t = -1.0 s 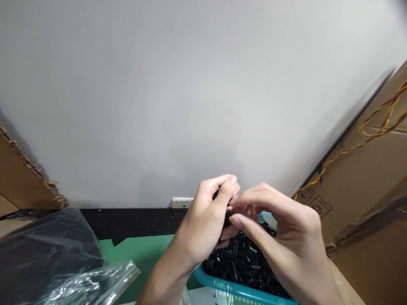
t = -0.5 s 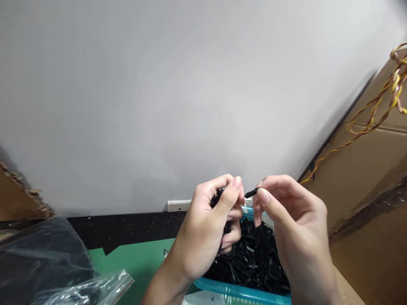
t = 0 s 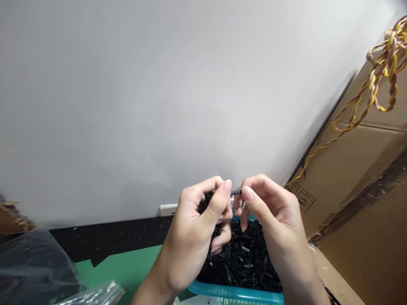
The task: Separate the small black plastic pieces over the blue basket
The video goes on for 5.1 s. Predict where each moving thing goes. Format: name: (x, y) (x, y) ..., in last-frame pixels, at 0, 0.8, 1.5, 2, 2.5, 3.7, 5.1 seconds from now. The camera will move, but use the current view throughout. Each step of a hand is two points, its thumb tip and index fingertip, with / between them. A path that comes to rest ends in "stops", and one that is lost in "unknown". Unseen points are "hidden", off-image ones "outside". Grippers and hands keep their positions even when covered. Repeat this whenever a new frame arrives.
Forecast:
handful of small black plastic pieces: (208, 209) (204, 206) (217, 206) (225, 208) (213, 215) (207, 209) (209, 211)
small black plastic piece: hidden hidden hidden hidden (248, 193) (235, 187) hidden
left hand: (234, 182)/(230, 213) (233, 183)/(219, 210) (235, 200)/(224, 219) (239, 208)/(240, 217) (241, 189)/(247, 207) (232, 180)/(227, 199) (238, 207)/(234, 217)
right hand: (242, 186)/(238, 204) (236, 187)/(226, 200) (237, 189)/(231, 198) (232, 194)/(233, 206) (251, 185)/(251, 186) (239, 190)/(235, 186) (240, 210)/(236, 233)

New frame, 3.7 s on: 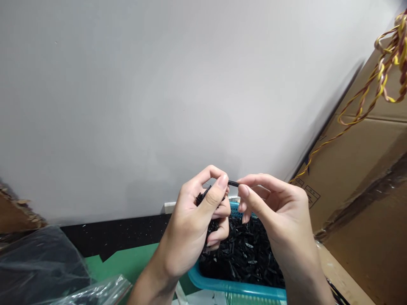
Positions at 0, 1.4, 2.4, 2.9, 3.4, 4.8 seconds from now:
handful of small black plastic pieces: (205, 206) (207, 207) (205, 208) (211, 211) (204, 205) (218, 207)
small black plastic piece: (233, 184) hidden hidden hidden (234, 200) hidden
left hand: (231, 177)/(226, 196) (237, 203)/(233, 213) (233, 204)/(234, 216) (237, 210)/(236, 222) (234, 189)/(228, 211) (238, 205)/(236, 213)
right hand: (238, 186)/(233, 182) (239, 206)/(235, 229) (238, 206)/(231, 227) (241, 212)/(245, 241) (250, 200)/(249, 215) (231, 200)/(229, 208)

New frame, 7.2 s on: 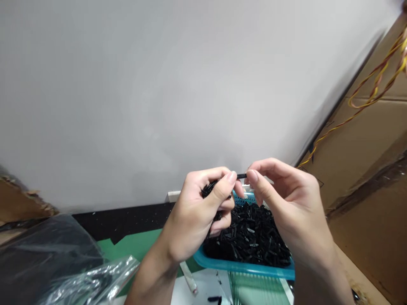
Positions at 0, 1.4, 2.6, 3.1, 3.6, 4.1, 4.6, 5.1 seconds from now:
long white craft knife: (188, 277) outside hidden hidden hidden hidden hidden hidden
right hand: (247, 171)/(245, 183) outside unknown

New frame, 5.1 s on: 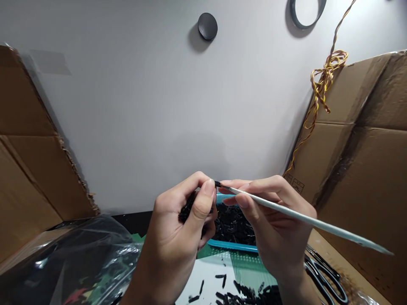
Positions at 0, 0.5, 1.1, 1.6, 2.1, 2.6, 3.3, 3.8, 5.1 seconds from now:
handful of small black plastic pieces: (189, 208) (187, 210) (187, 211) (196, 213) (191, 207) (183, 213) (158, 213) (182, 215) (192, 219)
small black plastic piece: (218, 184) (218, 186) (219, 186) (221, 189) (218, 183) (216, 180) (189, 180) (213, 185) (216, 186)
long white craft knife: (307, 219) (296, 207) (297, 208) (316, 226) (257, 260) (276, 217) (242, 224) (275, 252) (259, 259)
left hand: (217, 179)/(216, 215) (215, 180)/(213, 216) (216, 181)/(211, 218) (221, 189)/(218, 220) (221, 180)/(217, 212) (208, 179)/(212, 210) (186, 183)/(191, 206) (207, 188)/(207, 219) (210, 195)/(212, 216)
right hand: (235, 199)/(242, 193) (234, 194)/(240, 192) (234, 196)/(240, 193) (235, 202)/(242, 210) (226, 209)/(221, 208) (231, 193)/(230, 198) (203, 211)/(201, 212) (230, 206)/(232, 204) (226, 205)/(223, 220)

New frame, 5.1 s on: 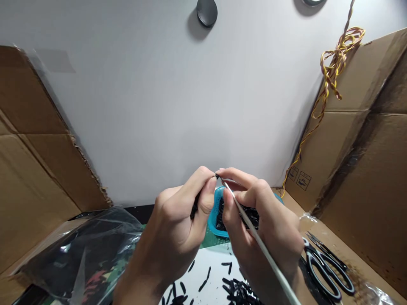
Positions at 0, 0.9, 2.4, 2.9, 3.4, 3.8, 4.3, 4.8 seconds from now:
handful of small black plastic pieces: (195, 208) (156, 198) hidden hidden (148, 205) (183, 206) (188, 202) (190, 206)
small black plastic piece: (218, 176) (185, 162) hidden hidden (180, 177) (213, 180) (218, 180) (223, 184)
long white craft knife: (261, 244) (239, 221) (197, 293) stops
small black plastic piece: hidden hidden outside outside (203, 246) (209, 213) (219, 198) (223, 202)
left hand: (212, 185)/(215, 205) (180, 165)/(185, 192) unknown
right hand: (228, 195)/(224, 208) (210, 202)/(213, 207) outside outside (210, 253)/(212, 229) (213, 217)/(223, 202) (223, 203)/(234, 187) (229, 206)/(230, 199)

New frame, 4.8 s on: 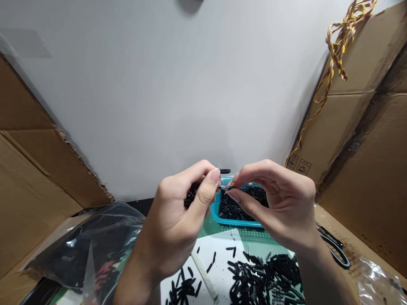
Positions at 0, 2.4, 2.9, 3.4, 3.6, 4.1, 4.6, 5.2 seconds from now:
handful of small black plastic pieces: (191, 195) (174, 185) (192, 199) (189, 199) (187, 202) (196, 203) (189, 200) (188, 198)
small black plastic piece: (225, 171) (204, 167) (223, 171) (221, 173) (223, 176) (229, 177) (225, 174) (224, 173)
small black plastic piece: (225, 188) outside hidden hidden hidden hidden hidden hidden
small black plastic piece: hidden (192, 250) (221, 198) (223, 192) (231, 190) (231, 193) (226, 188) (225, 184)
left hand: (218, 171)/(216, 200) (201, 162)/(207, 186) (217, 172)/(217, 204) (214, 174)/(217, 206) (214, 175)/(217, 215) (223, 178)/(221, 214) (215, 176)/(217, 210) (215, 173)/(218, 204)
right hand: (232, 193)/(232, 185) (195, 254)/(199, 247) (223, 200)/(230, 195) (227, 196)/(235, 192) (233, 193)/(241, 190) (233, 201)/(246, 194) (225, 199)/(234, 187) (222, 194)/(231, 184)

